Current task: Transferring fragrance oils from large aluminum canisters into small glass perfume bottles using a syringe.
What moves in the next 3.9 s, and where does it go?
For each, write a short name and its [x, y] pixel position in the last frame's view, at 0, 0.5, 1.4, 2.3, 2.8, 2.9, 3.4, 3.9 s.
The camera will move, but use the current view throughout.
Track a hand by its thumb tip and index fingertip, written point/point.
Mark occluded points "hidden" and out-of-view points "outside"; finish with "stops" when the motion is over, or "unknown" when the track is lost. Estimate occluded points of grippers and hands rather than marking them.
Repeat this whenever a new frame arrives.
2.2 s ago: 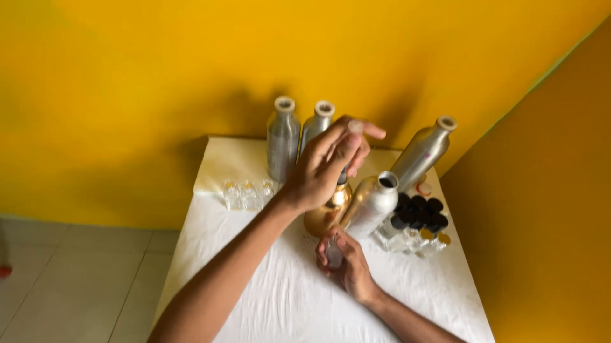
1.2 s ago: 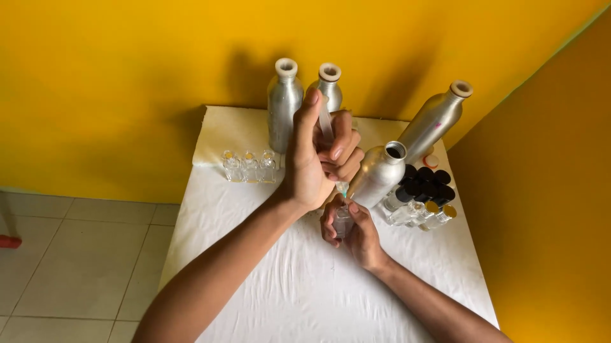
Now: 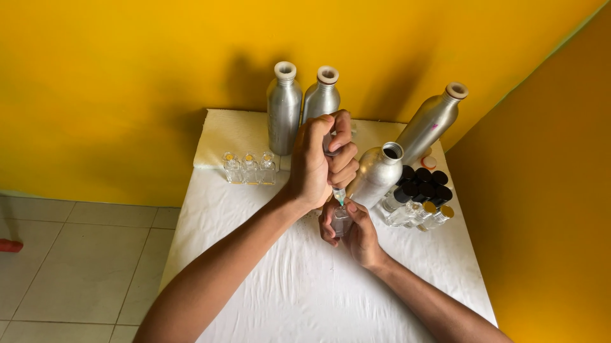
clear plastic syringe with green needle hub: [332, 160] [334, 158] [343, 155] [356, 158] [352, 156] [350, 157] [342, 157] [344, 157]
left hand: [334, 115]/[334, 146] [336, 120]/[331, 141] [335, 126]/[346, 138] [358, 118]/[383, 128] [355, 114]/[384, 124] [340, 114]/[367, 157] [344, 116]/[354, 158] [351, 124]/[357, 156]

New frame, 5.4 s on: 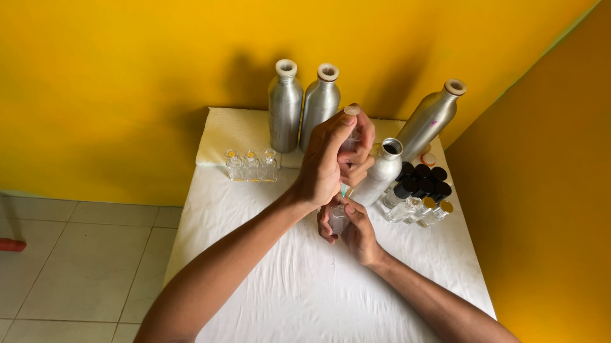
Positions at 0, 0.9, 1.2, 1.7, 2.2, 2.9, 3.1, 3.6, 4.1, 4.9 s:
clear plastic syringe with green needle hub: [348, 152] [342, 155] [350, 150] [356, 151] [354, 152] [337, 106] [340, 123] [349, 124] stops
left hand: [354, 114]/[374, 143] [349, 115]/[354, 154] [353, 119]/[369, 145] [359, 116]/[382, 122] [349, 109]/[376, 148] [343, 75]/[364, 79] [346, 97]/[360, 105] [353, 96]/[368, 103] [352, 95]/[368, 98] [349, 96]/[364, 101]
right hand: [350, 207]/[324, 218] [348, 209]/[324, 220] [357, 205]/[327, 216] [354, 208]/[327, 216] [355, 208]/[327, 218] [341, 209]/[323, 222] [343, 210]/[320, 222] [343, 208]/[320, 220] [344, 209]/[319, 218] [327, 220]/[315, 219]

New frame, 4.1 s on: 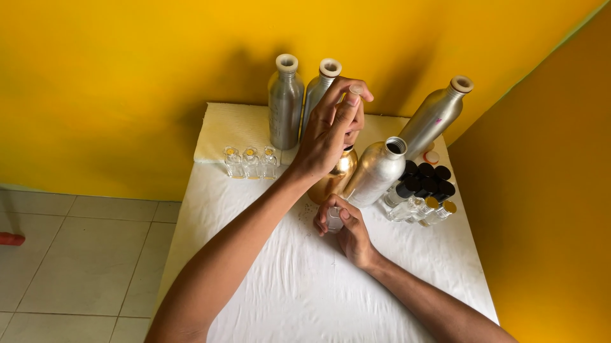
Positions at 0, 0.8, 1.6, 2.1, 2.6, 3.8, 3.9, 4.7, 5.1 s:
clear plastic syringe with green needle hub: [350, 124] [349, 125] [348, 126] [347, 123] [344, 119] [344, 112] [340, 108] [324, 139] [330, 152]
small clear glass perfume bottle: [334, 219] [329, 217] [329, 219] [321, 222] [330, 216] [329, 215] [329, 215] [336, 215] [336, 217]
left hand: [353, 94]/[371, 97] [351, 96]/[366, 101] [352, 94]/[370, 97] [351, 92]/[372, 92] [352, 104]/[371, 93] [351, 91]/[373, 101] [346, 89]/[367, 105] [300, 100]/[324, 158] [321, 112]/[329, 161]
right hand: [343, 210]/[318, 218] [326, 221]/[313, 220] [332, 219]/[315, 217] [320, 239]/[306, 225] [333, 217]/[318, 217] [332, 214]/[319, 217] [332, 213]/[319, 217] [349, 202]/[323, 213] [347, 204]/[322, 216]

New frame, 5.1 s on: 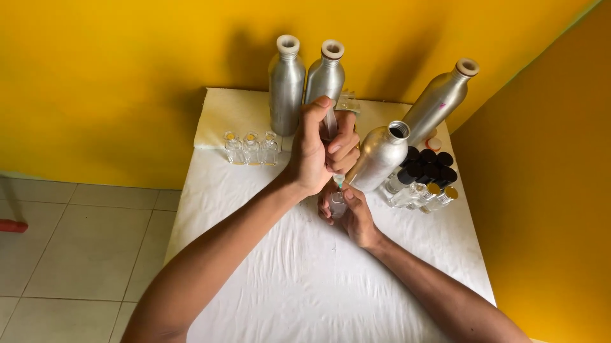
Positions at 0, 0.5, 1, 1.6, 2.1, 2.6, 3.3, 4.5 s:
clear plastic syringe with green needle hub: [332, 136] [330, 140] [332, 144] [335, 147] [353, 134] [344, 117] [350, 85] [354, 104]
left hand: [322, 94]/[331, 146] [331, 102]/[328, 142] [334, 106]/[328, 141] [339, 110]/[331, 141] [358, 106]/[379, 127] [337, 77]/[363, 116] [368, 43]/[380, 68] [358, 75]/[378, 79]

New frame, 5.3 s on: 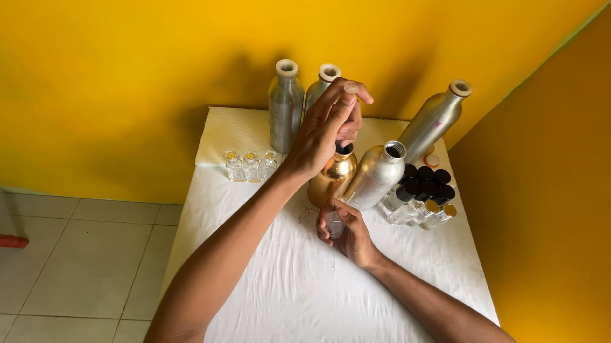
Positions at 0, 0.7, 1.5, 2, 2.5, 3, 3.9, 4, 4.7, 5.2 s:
clear plastic syringe with green needle hub: [346, 124] [346, 124] [274, 86] [316, 146] [326, 163] [326, 164] [340, 163] [339, 160] [336, 162] [320, 141]
left hand: [350, 94]/[369, 99] [353, 102]/[372, 87] [226, 66]/[289, 93] [286, 104]/[317, 158] [313, 120]/[325, 169] [321, 125]/[324, 166] [342, 136]/[356, 167] [343, 133]/[364, 159] [331, 131]/[358, 158] [304, 101]/[333, 146]

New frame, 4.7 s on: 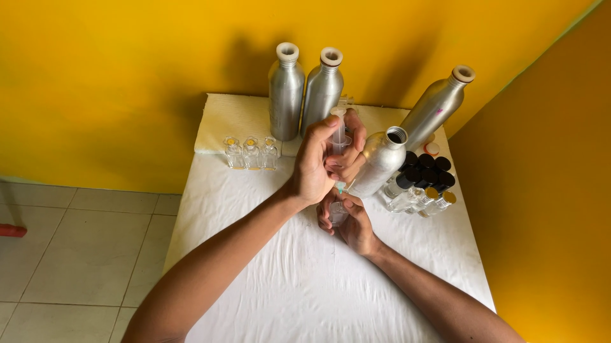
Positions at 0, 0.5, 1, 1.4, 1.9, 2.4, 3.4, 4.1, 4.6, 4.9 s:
clear plastic syringe with green needle hub: [339, 148] [323, 125] [331, 70] [341, 85] [342, 67] [307, 254] [301, 258] stops
small clear glass perfume bottle: [337, 213] [338, 212] [339, 215] [339, 214] [334, 208] [344, 224] [336, 220] [330, 223] stops
silver spray pump cap with dip tube: hidden hidden hidden hidden hidden [343, 194] [343, 194] [341, 193] [384, 226] [380, 229]
left hand: [334, 115]/[360, 144] [306, 84]/[335, 131] [322, 27]/[339, 72] [345, 50]/[350, 78] [340, 29]/[366, 28] [325, 226]/[305, 225] [332, 226]/[337, 213] [330, 231]/[331, 215] stops
right hand: [348, 202]/[323, 215] [348, 200]/[325, 213] [346, 200]/[328, 217] [346, 200]/[329, 216] [327, 215]/[316, 204] [339, 237]/[332, 217] [337, 237]/[343, 209] [332, 241]/[334, 204] [374, 231]/[371, 216] [371, 233]/[363, 221]

